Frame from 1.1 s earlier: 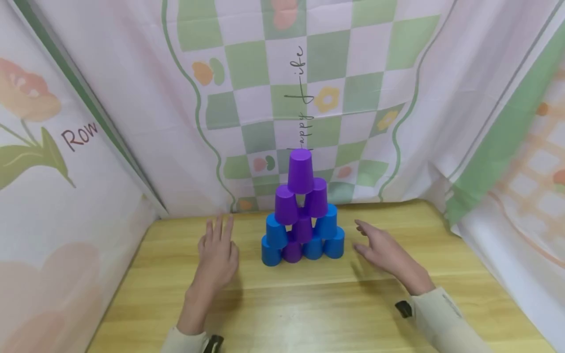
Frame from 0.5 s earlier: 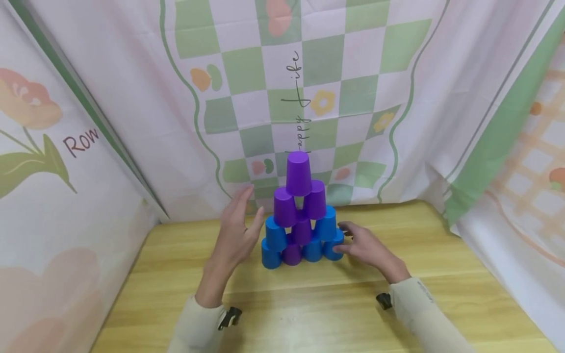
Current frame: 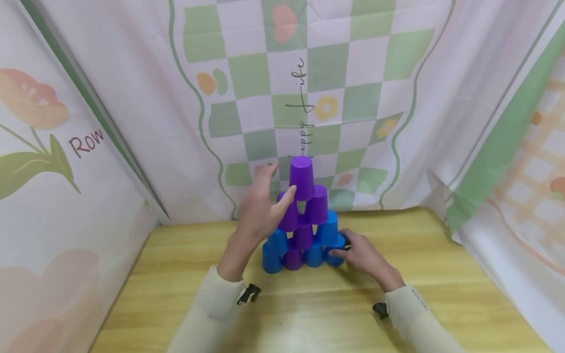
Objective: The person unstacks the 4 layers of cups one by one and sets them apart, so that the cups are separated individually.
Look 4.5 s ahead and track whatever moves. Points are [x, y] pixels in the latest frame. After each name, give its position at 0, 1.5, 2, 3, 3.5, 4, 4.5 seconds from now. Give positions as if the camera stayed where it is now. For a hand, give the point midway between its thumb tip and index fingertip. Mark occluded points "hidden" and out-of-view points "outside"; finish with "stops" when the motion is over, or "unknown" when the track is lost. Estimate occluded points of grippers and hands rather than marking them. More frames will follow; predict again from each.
purple plastic cup: [302, 177] [289, 174] [249, 177] [213, 209] [205, 220] [203, 237] [201, 246]
left hand: [298, 173] [301, 168] [259, 172] [222, 204] [214, 218] [213, 236] [208, 247]

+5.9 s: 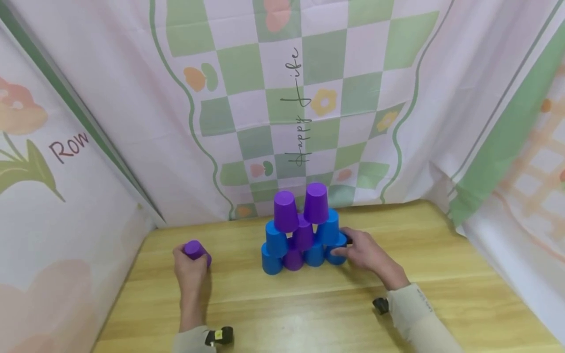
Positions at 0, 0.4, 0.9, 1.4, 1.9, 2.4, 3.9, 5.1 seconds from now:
left hand: [206, 253] [202, 247] [205, 237] [215, 226] [238, 218] [265, 214] [298, 201] [299, 203]

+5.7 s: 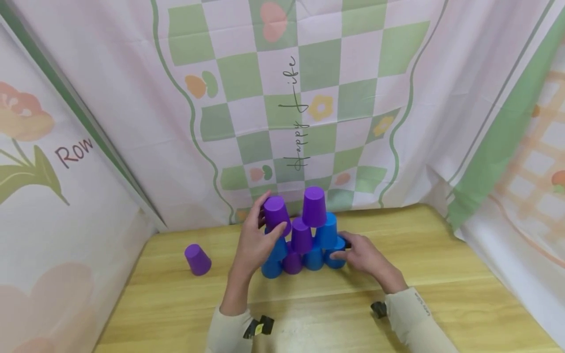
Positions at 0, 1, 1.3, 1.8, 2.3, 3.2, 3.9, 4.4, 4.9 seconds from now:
purple plastic cup: [277, 216] [248, 223] [238, 226] [229, 234] [226, 239] [224, 242] [224, 245] [225, 249] [225, 251]
left hand: [290, 207] [261, 214] [249, 218] [241, 227] [238, 233] [236, 235] [236, 240] [235, 243] [234, 245]

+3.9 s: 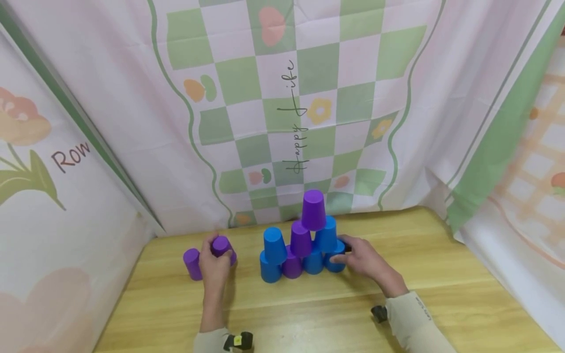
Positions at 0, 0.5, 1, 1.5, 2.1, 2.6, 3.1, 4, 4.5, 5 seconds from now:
left hand: [235, 244] [234, 247] [233, 249] [233, 249] [231, 246] [228, 239] [227, 228] [241, 220] [268, 213] [294, 207]

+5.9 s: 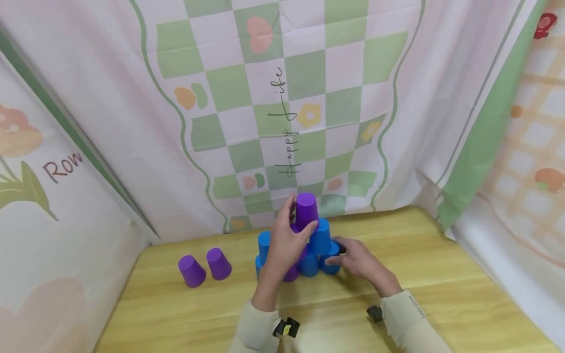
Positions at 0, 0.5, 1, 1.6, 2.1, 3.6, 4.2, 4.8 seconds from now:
purple plastic cup: [306, 212] [306, 212] [303, 213] [298, 219] [296, 221] [268, 234] [251, 239] [236, 246]
left hand: [315, 207] [317, 207] [314, 208] [308, 214] [306, 214] [279, 228] [263, 233] [246, 238]

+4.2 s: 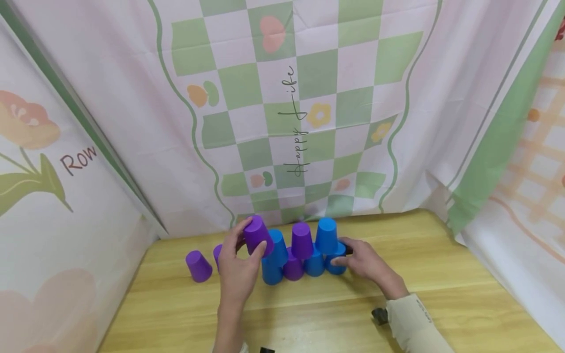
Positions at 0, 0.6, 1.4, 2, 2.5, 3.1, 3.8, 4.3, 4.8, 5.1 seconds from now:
purple plastic cup: [258, 236] [242, 243] [221, 259] [212, 281] [202, 295] [202, 298] [203, 299] [203, 300] stops
left hand: [270, 231] [253, 236] [233, 251] [224, 275] [214, 287] [214, 290] [213, 291] [214, 287] [218, 279] [234, 272]

